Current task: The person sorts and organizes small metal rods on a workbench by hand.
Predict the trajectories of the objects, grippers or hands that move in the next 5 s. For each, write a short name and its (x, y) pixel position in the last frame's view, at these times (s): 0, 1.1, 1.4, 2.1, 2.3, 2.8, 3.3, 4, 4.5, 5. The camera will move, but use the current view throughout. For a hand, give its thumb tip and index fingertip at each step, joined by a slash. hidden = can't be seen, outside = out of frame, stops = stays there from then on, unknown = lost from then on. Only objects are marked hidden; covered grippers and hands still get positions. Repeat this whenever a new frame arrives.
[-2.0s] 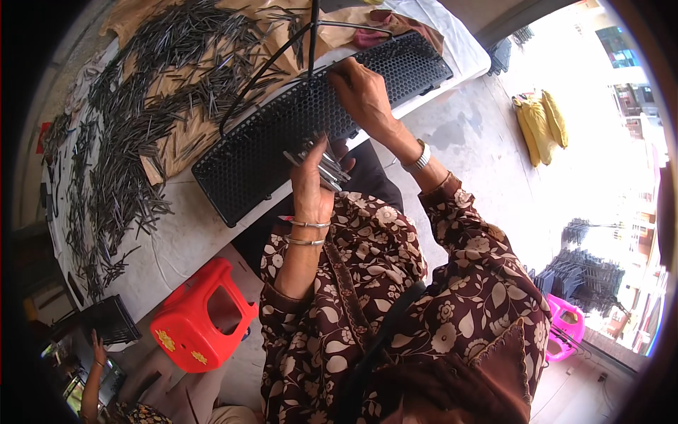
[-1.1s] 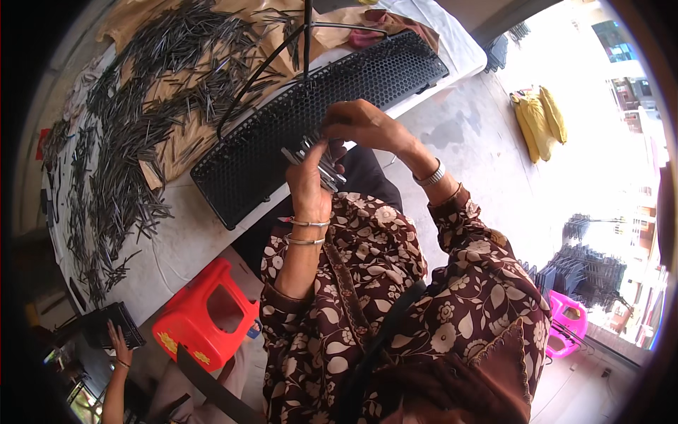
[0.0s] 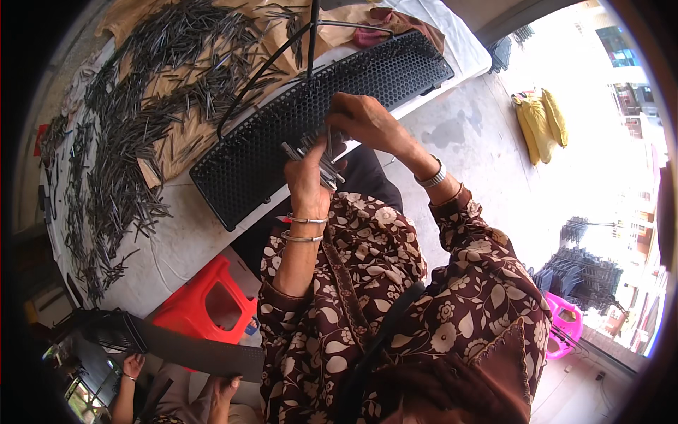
bundle of small metal rods: (318, 159) (320, 159) (323, 159) (323, 158) (328, 160) (324, 159) (322, 162) (325, 161) (332, 160) (334, 161)
left hand: (324, 135)/(327, 135) (326, 135)/(328, 134) (326, 132)/(329, 130) (331, 133)/(331, 131) (334, 131)/(338, 130) (327, 129)/(335, 131) (324, 132)/(332, 128) (336, 136)/(338, 132) (335, 135)/(338, 134) (336, 137)/(341, 136)
right hand: (330, 119)/(334, 119) (329, 116)/(330, 107) (343, 82)/(345, 76) (333, 94)/(336, 83) (335, 124)/(335, 124) (330, 124)/(331, 124) (333, 129)/(331, 128) (334, 126)/(332, 124) (351, 63)/(350, 62) (343, 68)/(342, 66)

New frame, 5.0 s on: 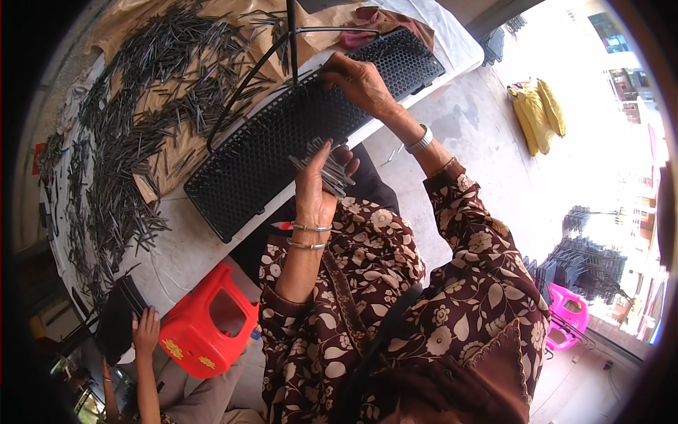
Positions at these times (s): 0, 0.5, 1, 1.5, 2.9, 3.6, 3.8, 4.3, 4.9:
small metal rod: hidden hidden hidden hidden (334, 149) (335, 131) (343, 90) hidden hidden
right hand: (329, 72)/(328, 70) (343, 67)/(345, 64) (339, 73)/(341, 67) (334, 73)/(337, 65) (329, 128)/(328, 131) (339, 112)/(336, 108) (345, 75)/(348, 71) (337, 73)/(342, 68) (327, 108)/(327, 98)

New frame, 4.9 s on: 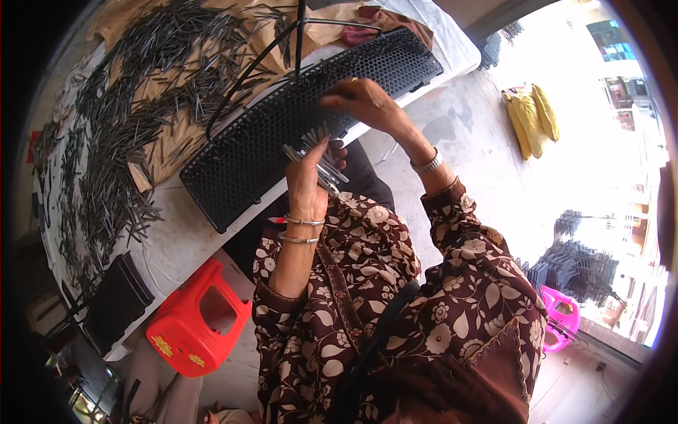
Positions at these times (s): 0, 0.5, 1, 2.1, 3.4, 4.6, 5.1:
left hand: (326, 137)/(330, 135) (326, 137)/(331, 135) (323, 138)/(327, 136) (326, 138)/(326, 137) (314, 135)/(323, 133) stops
right hand: (328, 101)/(329, 91) (328, 127)/(327, 127) (339, 100)/(337, 100) (329, 120)/(327, 115) (330, 75)/(334, 73) (326, 111)/(325, 110) (324, 80)/(325, 74)

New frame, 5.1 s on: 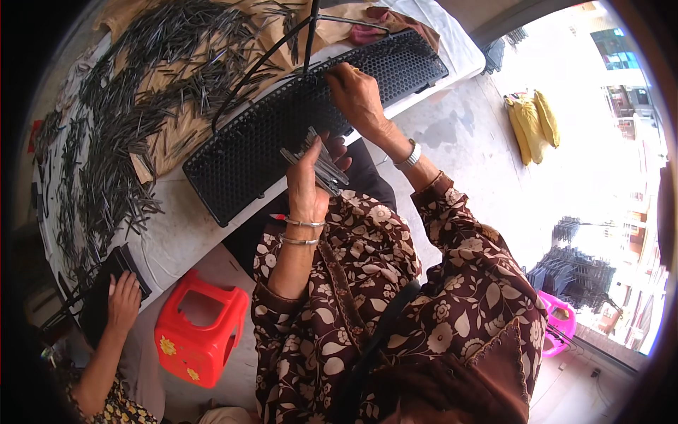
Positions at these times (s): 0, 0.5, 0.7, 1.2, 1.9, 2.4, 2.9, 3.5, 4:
left hand: (316, 136)/(327, 132) (316, 135)/(322, 134) (318, 135)/(321, 134) (323, 134)/(325, 135) (316, 136)/(325, 136) (316, 137)/(323, 138) (316, 138)/(323, 140) (302, 131)/(310, 132) (322, 137)/(325, 138)
right hand: (330, 77)/(331, 72) (322, 88)/(321, 75) (321, 109)/(321, 97) (326, 127)/(326, 127) (326, 76)/(332, 73) (327, 75)/(333, 70) (325, 75)/(330, 70) (325, 143)/(324, 136) (330, 127)/(331, 128)

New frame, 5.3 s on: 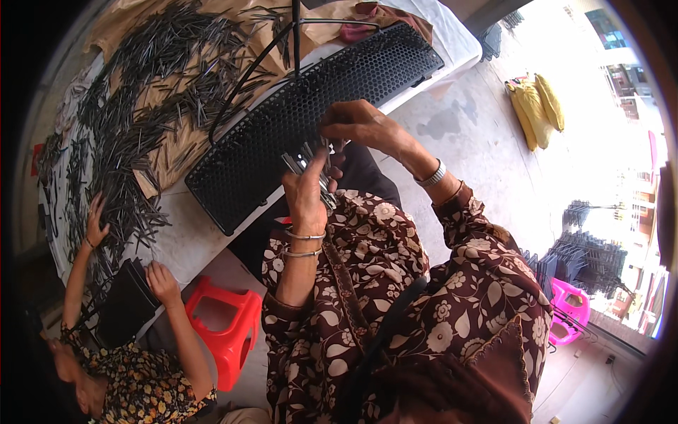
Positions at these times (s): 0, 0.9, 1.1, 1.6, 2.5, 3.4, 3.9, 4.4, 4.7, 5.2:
bundle of small metal rods: (311, 172) (198, 240) (190, 242) (181, 213) (185, 222) (313, 177) (317, 179) (315, 176) stops
left hand: (323, 149)/(328, 152) (178, 222)/(188, 220) (173, 220)/(184, 222) (182, 196)/(179, 202) (167, 205)/(176, 202) (327, 159)/(330, 160) (331, 158)/(338, 166) (327, 158)/(331, 160) (329, 156)/(334, 158) (325, 153)/(329, 151)
right hand: (325, 131)/(324, 131) (321, 79)/(329, 72) (319, 78)/(324, 72) (315, 83)/(319, 77) (323, 109)/(322, 104) (333, 146)/(328, 149) (329, 149)/(328, 151) (333, 143)/(330, 142) (333, 144)/(331, 140) (349, 118)/(346, 113)

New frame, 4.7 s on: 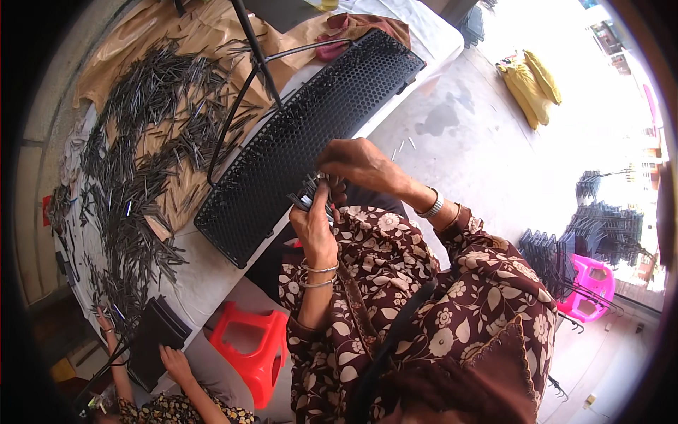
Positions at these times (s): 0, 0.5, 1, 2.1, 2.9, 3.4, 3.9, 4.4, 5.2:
small metal rod: hidden (328, 161) (330, 94) hidden hidden hidden hidden hidden hidden
left hand: (322, 180)/(328, 181) (319, 178)/(323, 175) (323, 179)/(332, 176) (334, 172)/(337, 173) (331, 170)/(337, 171) (312, 168)/(320, 170) (323, 166)/(328, 169) (330, 169)/(338, 175) (322, 175)/(330, 170)
right hand: (325, 169)/(323, 164) (335, 140)/(332, 136) (332, 82)/(334, 78) (327, 160)/(324, 153) (329, 155)/(328, 158) (342, 197)/(319, 187) (334, 145)/(333, 148) (331, 161)/(330, 161) (335, 86)/(337, 83)

